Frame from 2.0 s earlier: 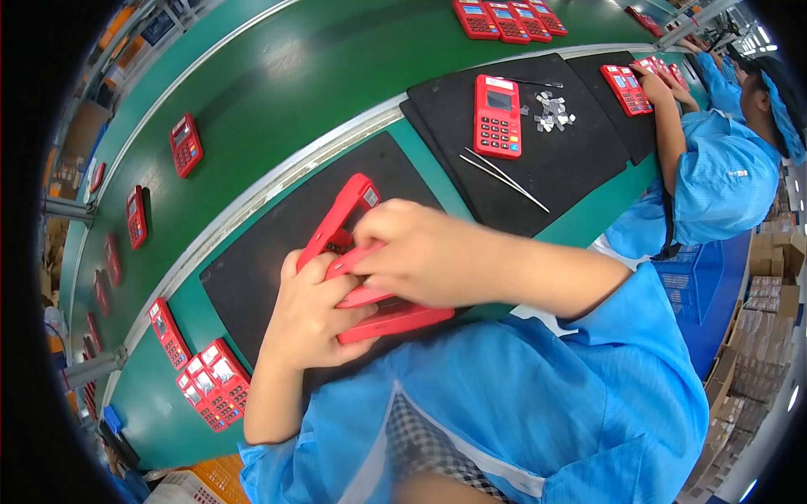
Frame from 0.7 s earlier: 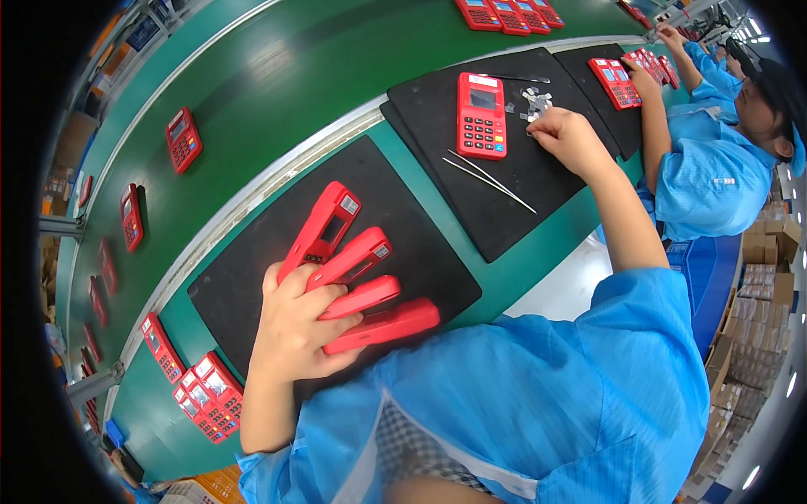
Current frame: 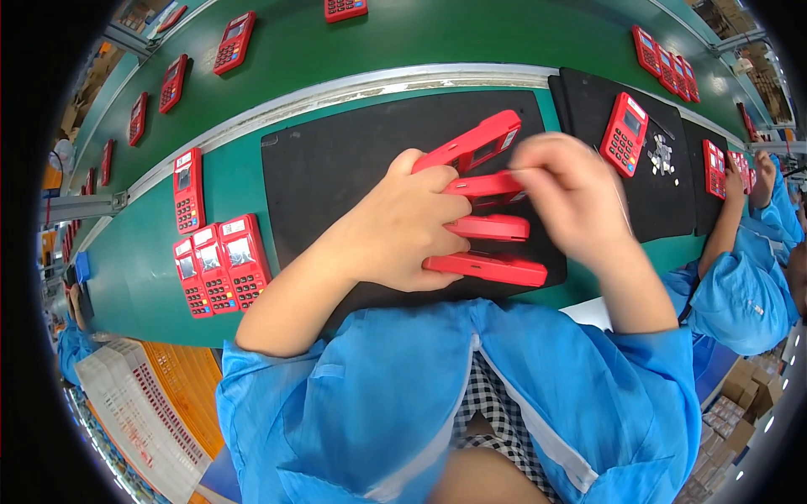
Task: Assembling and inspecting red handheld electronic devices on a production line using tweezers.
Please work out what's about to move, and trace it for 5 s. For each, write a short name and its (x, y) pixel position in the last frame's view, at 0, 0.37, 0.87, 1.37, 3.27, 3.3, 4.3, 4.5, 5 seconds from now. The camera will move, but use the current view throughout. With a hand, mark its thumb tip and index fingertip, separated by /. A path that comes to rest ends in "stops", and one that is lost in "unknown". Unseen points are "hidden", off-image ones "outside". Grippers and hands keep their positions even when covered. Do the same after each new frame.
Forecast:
metal tweezers: (616, 193) (616, 193) (616, 193) (616, 193) (616, 193) (616, 193) (616, 193) (623, 175) (575, 215)
bunch of four red keypad devices: (485, 208) (491, 212) (467, 208) (454, 210) (454, 200) (458, 198) (468, 192) (487, 190) (480, 186)
left hand: (438, 275)/(453, 251) (440, 277)/(457, 254) (420, 268)/(446, 242) (413, 275)/(436, 250) (412, 260)/(427, 240) (415, 260)/(429, 240) (440, 259)/(441, 238) (449, 256)/(447, 238) (443, 260)/(446, 240)
right hand: (533, 170)/(533, 162) (463, 147)/(470, 145) (512, 169)/(500, 144) (648, 176)/(651, 173) (676, 183)/(677, 186) (680, 183)/(681, 185) (552, 262)/(535, 239) (637, 213)/(643, 204) (511, 235)/(517, 221)

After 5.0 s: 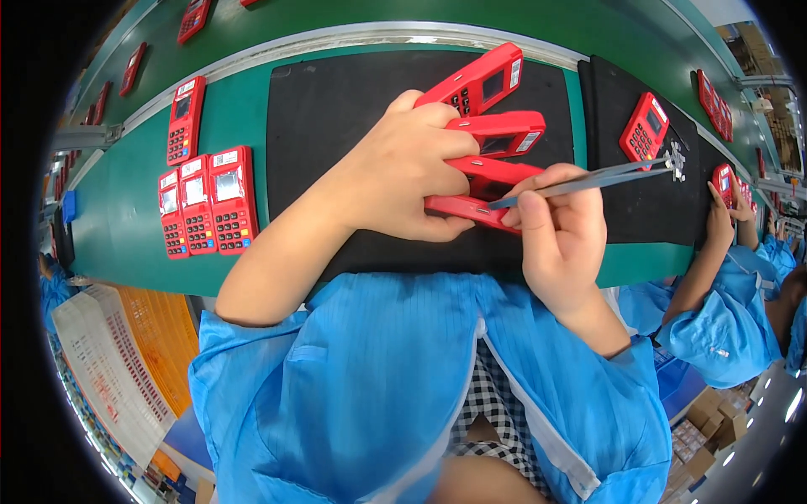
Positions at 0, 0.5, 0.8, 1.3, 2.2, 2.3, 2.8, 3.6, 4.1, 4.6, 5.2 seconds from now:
metal tweezers: (583, 184) (573, 183) (562, 167) (565, 127) (526, 72) (501, 89) (505, 17) (450, 28) (659, 114) (609, 174) (609, 174)
bunch of four red keypad devices: (489, 145) (487, 146) (485, 142) (482, 147) (476, 158) (476, 161) (482, 164) (484, 171) (473, 155) (429, 134) (381, 124)
left hand: (441, 215)/(449, 194) (441, 216)/(444, 195) (443, 216)/(445, 194) (455, 216)/(434, 198) (453, 221)/(431, 205) (448, 223)/(431, 205) (450, 233)/(433, 213) (449, 235)/(428, 217) (435, 222)/(428, 203) (363, 146)/(394, 149) (295, 126)/(323, 140)
right hand: (519, 193)/(527, 181) (503, 201)/(515, 186) (493, 208)/(493, 200) (489, 160)/(494, 146) (470, 116)/(472, 103) (465, 119)/(463, 106) (464, 68)/(463, 58) (447, 88)/(444, 84) (621, 145)/(617, 121) (540, 153)/(552, 127) (484, 105)/(492, 88)

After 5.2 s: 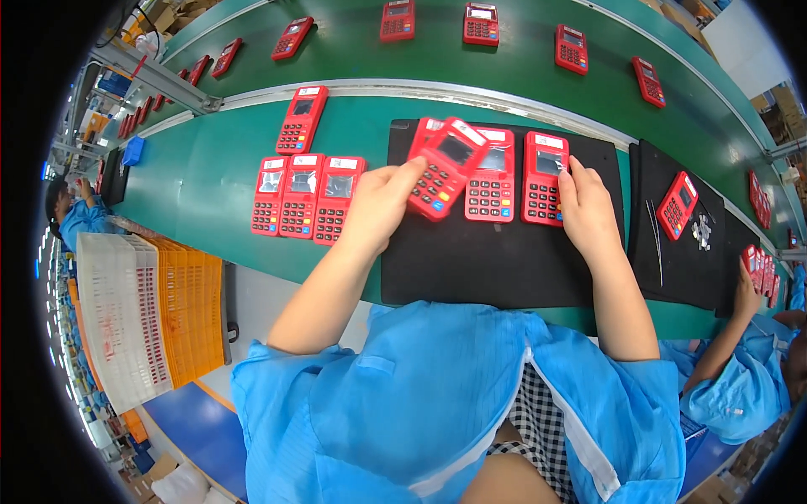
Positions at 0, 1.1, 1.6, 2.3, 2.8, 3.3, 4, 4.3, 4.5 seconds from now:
bunch of four red keypad devices: (479, 173) (531, 170) stops
left hand: (417, 152)/(432, 173) (467, 204)/(467, 186) (468, 205)/(492, 166) (472, 208)/(506, 174) (469, 209)/(504, 174) (475, 208)/(508, 176) stops
right hand: (565, 172)/(570, 159) (589, 232)/(605, 194) (542, 246)/(574, 191) (535, 242)/(561, 191) (535, 244)/(559, 191) (538, 247)/(562, 192) stops

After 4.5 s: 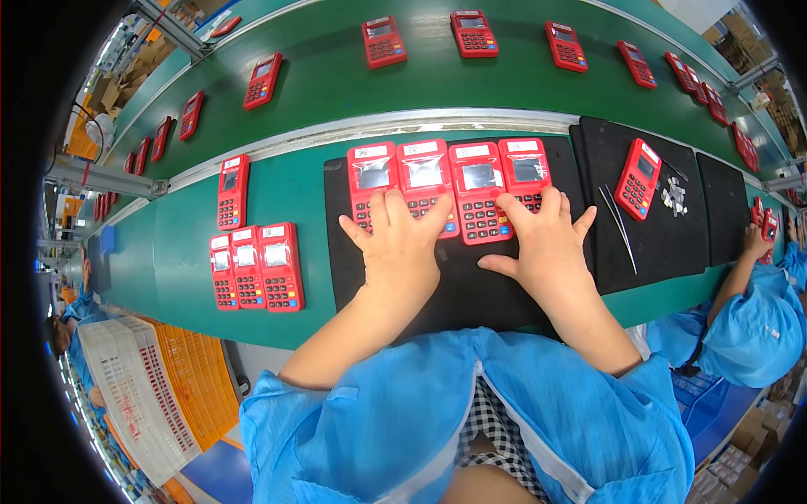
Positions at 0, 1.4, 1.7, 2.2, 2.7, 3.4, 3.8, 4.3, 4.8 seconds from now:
red keypad device: (566, 47) (566, 47) (566, 47) (596, 44) (518, 36) (586, 235) (589, 247) stops
left hand: (418, 242)/(439, 201) (421, 248)/(440, 202) (406, 253)/(434, 195) (386, 262)/(391, 190) (397, 266)/(405, 198) (386, 252)/(392, 183) (402, 254)/(406, 188) (403, 255)/(405, 190) (381, 253)/(391, 195)
right hand: (492, 264)/(506, 200) (497, 267)/(508, 201) (500, 266)/(514, 196) (576, 59)/(602, 56) (510, 49)/(533, 27) (564, 266)/(607, 222) (582, 245)/(617, 203) (593, 216)/(618, 178) (595, 205)/(614, 168)

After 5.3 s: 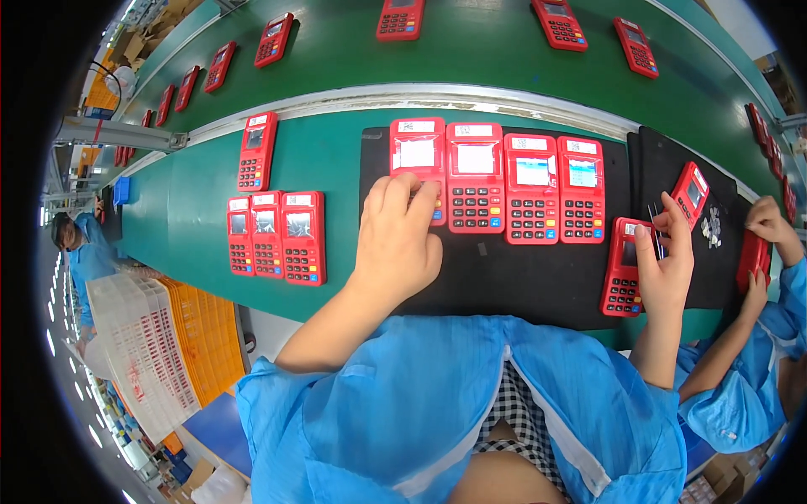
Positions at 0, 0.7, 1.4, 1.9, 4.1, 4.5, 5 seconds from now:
red keypad device: (625, 267) (625, 267) (625, 267) (649, 265) (698, 270) stops
red keypad device: (636, 47) (650, 54) (518, 14) (335, 190) (447, 237) (450, 232) (417, 209)
red keypad device: (559, 23) (595, 22) (629, 48) (402, 284) (431, 305) (446, 273) (425, 250)
red keypad device: (400, 18) (400, 18) (400, 18) (400, 18) (400, 18) (515, 18) (362, 173)
left hand: (418, 229)/(434, 184) (573, 46)/(540, 39) (543, 17)/(559, 29) (351, 266)/(360, 243) (433, 278)/(430, 258) (435, 291)/(444, 267) (442, 262)/(442, 242)
right hand: (637, 229)/(661, 196) (643, 76)/(667, 79) (550, 111)/(578, 55) (632, 294)/(683, 260) (587, 207)/(602, 178) (491, 1)/outside (487, 134)/(501, 157)

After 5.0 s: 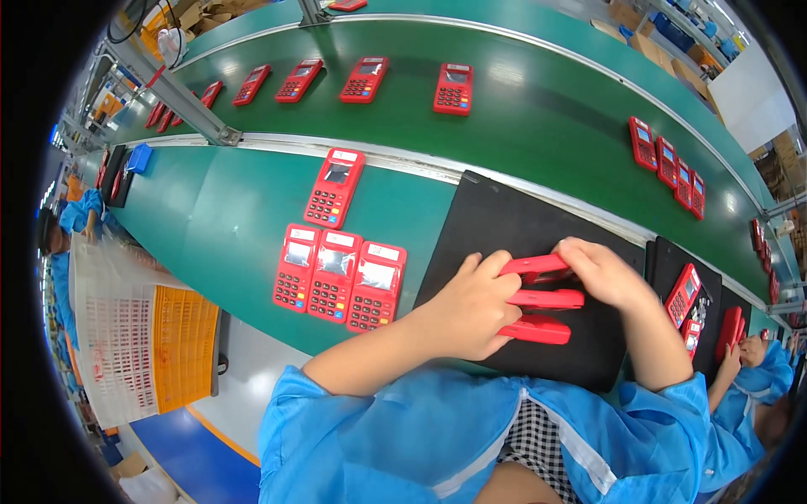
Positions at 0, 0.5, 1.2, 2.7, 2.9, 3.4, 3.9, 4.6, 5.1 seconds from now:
red keypad device: (545, 299) (535, 324) (570, 345) (581, 352) (588, 353) (592, 350) (570, 340) (570, 344) (577, 353)
red keypad device: (533, 330) (532, 355) (547, 366) (565, 372) (572, 373) (579, 376) (566, 371) stops
red keypad device: (535, 267) (519, 277) (601, 320) (604, 320) (614, 321) (618, 318) (596, 315) (593, 317) (602, 321)
red keypad device: (454, 88) (468, 102) (629, 298) (604, 283) (613, 286) (627, 287) (615, 285) (614, 287) (602, 285)
left hand: (502, 339)/(506, 322) (504, 361)/(503, 339) (527, 363)/(553, 352) (545, 371)/(568, 357) (554, 370)/(575, 357) (556, 371)/(573, 358) (547, 368)/(567, 354) stops
right hand: (558, 238)/(558, 257) (447, 97)/(479, 71) (617, 271)/(602, 270) (677, 295)/(682, 299) (684, 301)/(686, 298) (607, 315)/(612, 314) (600, 315)/(599, 316) (594, 342)/(599, 326) (692, 295)/(691, 298)

